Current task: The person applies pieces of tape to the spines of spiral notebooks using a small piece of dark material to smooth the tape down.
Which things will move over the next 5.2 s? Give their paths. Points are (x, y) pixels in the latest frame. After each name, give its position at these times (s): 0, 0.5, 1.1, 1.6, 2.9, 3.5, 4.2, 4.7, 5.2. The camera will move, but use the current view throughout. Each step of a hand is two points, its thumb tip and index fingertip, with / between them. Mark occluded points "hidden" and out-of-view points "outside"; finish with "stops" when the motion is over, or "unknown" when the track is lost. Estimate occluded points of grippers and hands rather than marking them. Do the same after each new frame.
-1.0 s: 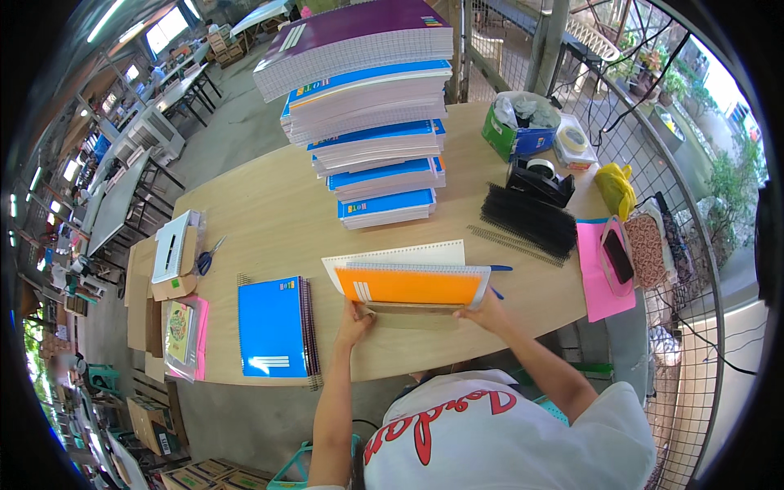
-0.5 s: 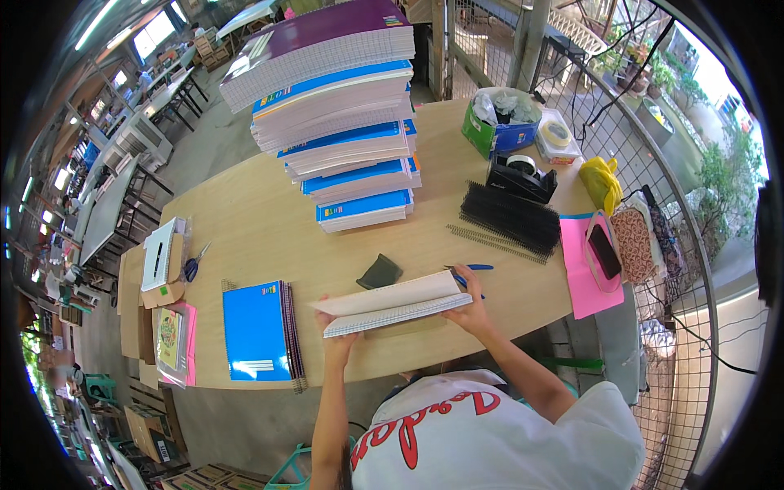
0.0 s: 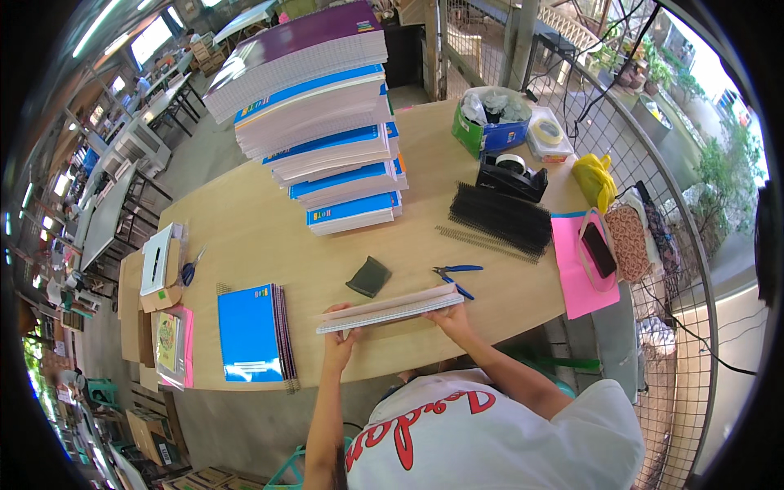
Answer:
black spiral binding coil: hidden hidden hidden (490, 240) (492, 299) (481, 316) (466, 329) (477, 320) (469, 314)
small dark rubber pad: (369, 277) (369, 277) (369, 277) (369, 277) (369, 277) (370, 276) (469, 311) (456, 307) (444, 282)
left hand: (359, 329)/(329, 301) (425, 306)/(428, 284) (455, 291)/(446, 283) (439, 302)/(440, 296) (441, 310)/(444, 304) (459, 323)/(456, 316) (428, 329)/(430, 324) (432, 328)/(429, 315) (429, 323)/(412, 301)
right hand: (422, 312)/(433, 287) (464, 256)/(467, 247) (473, 238)/(473, 230) (483, 237)/(470, 225) (464, 309)/(466, 298) (384, 286)/(388, 256) (475, 320)/(454, 314) (466, 309)/(443, 305) (447, 305)/(431, 297)

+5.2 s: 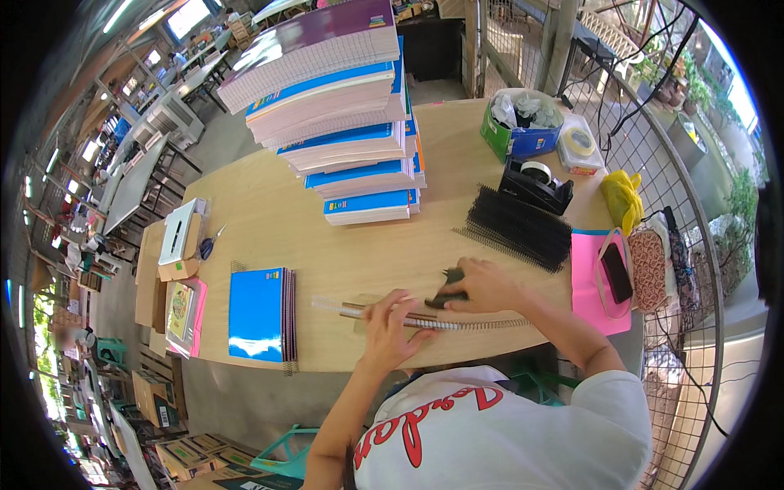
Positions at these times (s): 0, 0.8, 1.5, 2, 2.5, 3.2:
black spiral binding coil: (468, 326) (464, 334) (439, 329) (429, 326) (412, 321) (400, 324)
small dark rubber pad: (448, 289) (419, 314) (404, 285) (376, 295) (355, 302) (420, 281)
left hand: (428, 329)/(411, 305) (381, 317)/(347, 307) (380, 319)/(345, 307) (378, 319)/(342, 302) (334, 308)/(323, 301) (340, 313)/(334, 301)
right hand: (447, 313)/(433, 303) (430, 324)/(411, 318) (409, 306)/(405, 282) (377, 294)/(359, 293) (363, 307)/(346, 301) (462, 290)/(473, 266)

